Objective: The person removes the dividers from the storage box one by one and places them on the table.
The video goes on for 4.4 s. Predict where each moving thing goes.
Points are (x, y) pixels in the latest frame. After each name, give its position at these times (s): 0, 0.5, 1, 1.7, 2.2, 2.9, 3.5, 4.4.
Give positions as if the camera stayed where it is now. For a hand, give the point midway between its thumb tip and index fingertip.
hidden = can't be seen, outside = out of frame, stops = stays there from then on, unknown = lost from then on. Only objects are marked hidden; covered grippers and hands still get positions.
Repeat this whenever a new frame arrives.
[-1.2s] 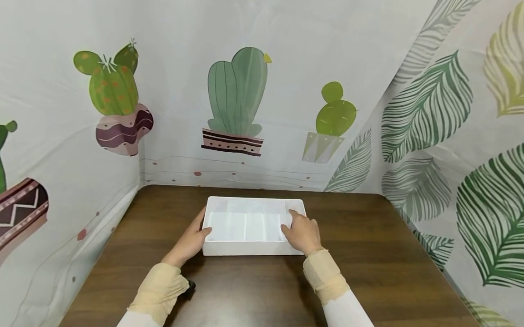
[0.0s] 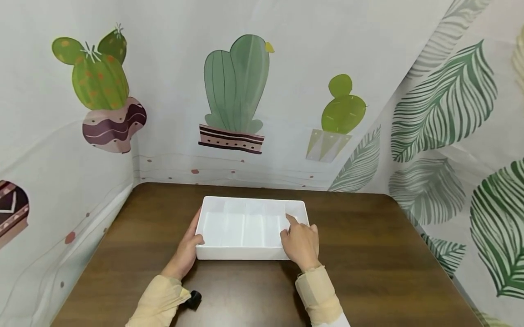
white plastic divider: (282, 222) (283, 225) (283, 225) (284, 224) (285, 222) (287, 219) (293, 215) (325, 217)
right hand: (280, 221) (279, 225) (279, 225) (281, 221) (280, 218) (282, 216) (289, 212) (328, 212)

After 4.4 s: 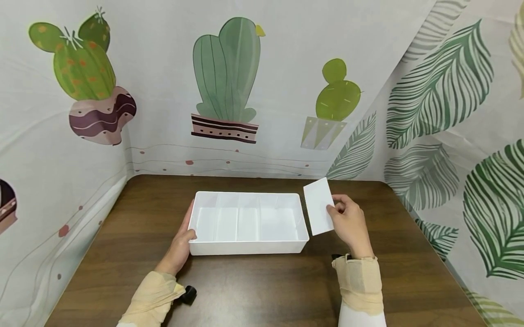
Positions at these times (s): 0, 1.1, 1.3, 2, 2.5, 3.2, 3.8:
white plastic divider: (318, 206) (313, 223) (313, 224) (312, 225) (312, 226) stops
right hand: (322, 201) (311, 221) (311, 222) (311, 226) (311, 223) (292, 205) (257, 215)

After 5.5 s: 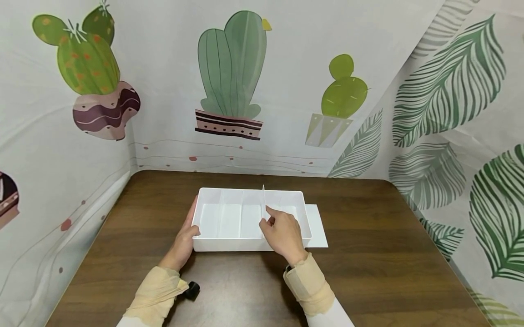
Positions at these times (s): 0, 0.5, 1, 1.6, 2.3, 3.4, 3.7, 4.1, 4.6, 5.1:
white plastic divider: (264, 211) (264, 208) (267, 204) (277, 201) (305, 196) (331, 210) (333, 216) (333, 220) (333, 222) (333, 225)
right hand: (259, 213) (260, 209) (263, 207) (277, 201) (309, 198) (335, 212) (337, 216) (337, 220) (337, 222) (336, 224)

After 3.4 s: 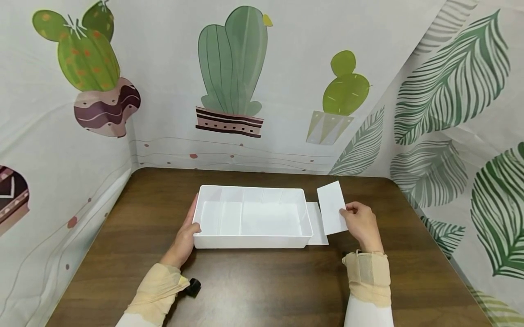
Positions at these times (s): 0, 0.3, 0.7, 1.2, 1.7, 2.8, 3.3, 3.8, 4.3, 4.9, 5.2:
white plastic divider: (332, 208) (333, 214) (334, 218) (334, 220) (333, 223) stops
right hand: (336, 209) (337, 213) (338, 218) (338, 219) (337, 222) (299, 199) (267, 207) (238, 212) (235, 223) (235, 217) (236, 210)

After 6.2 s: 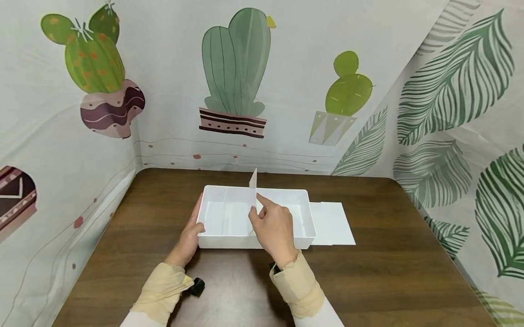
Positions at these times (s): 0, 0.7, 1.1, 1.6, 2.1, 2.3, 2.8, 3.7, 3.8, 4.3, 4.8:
white plastic divider: (253, 199) (272, 194) (287, 193) (309, 194) (329, 196) (337, 198) (351, 206) (360, 218) stops
right hand: (249, 201) (274, 195) (291, 195) (314, 196) (336, 198) (343, 200) (358, 206) (367, 221) (368, 222) (367, 224) (368, 227)

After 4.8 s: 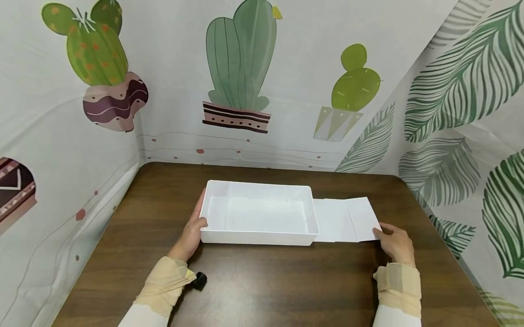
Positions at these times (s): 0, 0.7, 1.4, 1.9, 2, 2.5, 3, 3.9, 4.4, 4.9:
right hand: (371, 225) (368, 228) (369, 227) (355, 216) (348, 214) (317, 206) (274, 204) (220, 210) stops

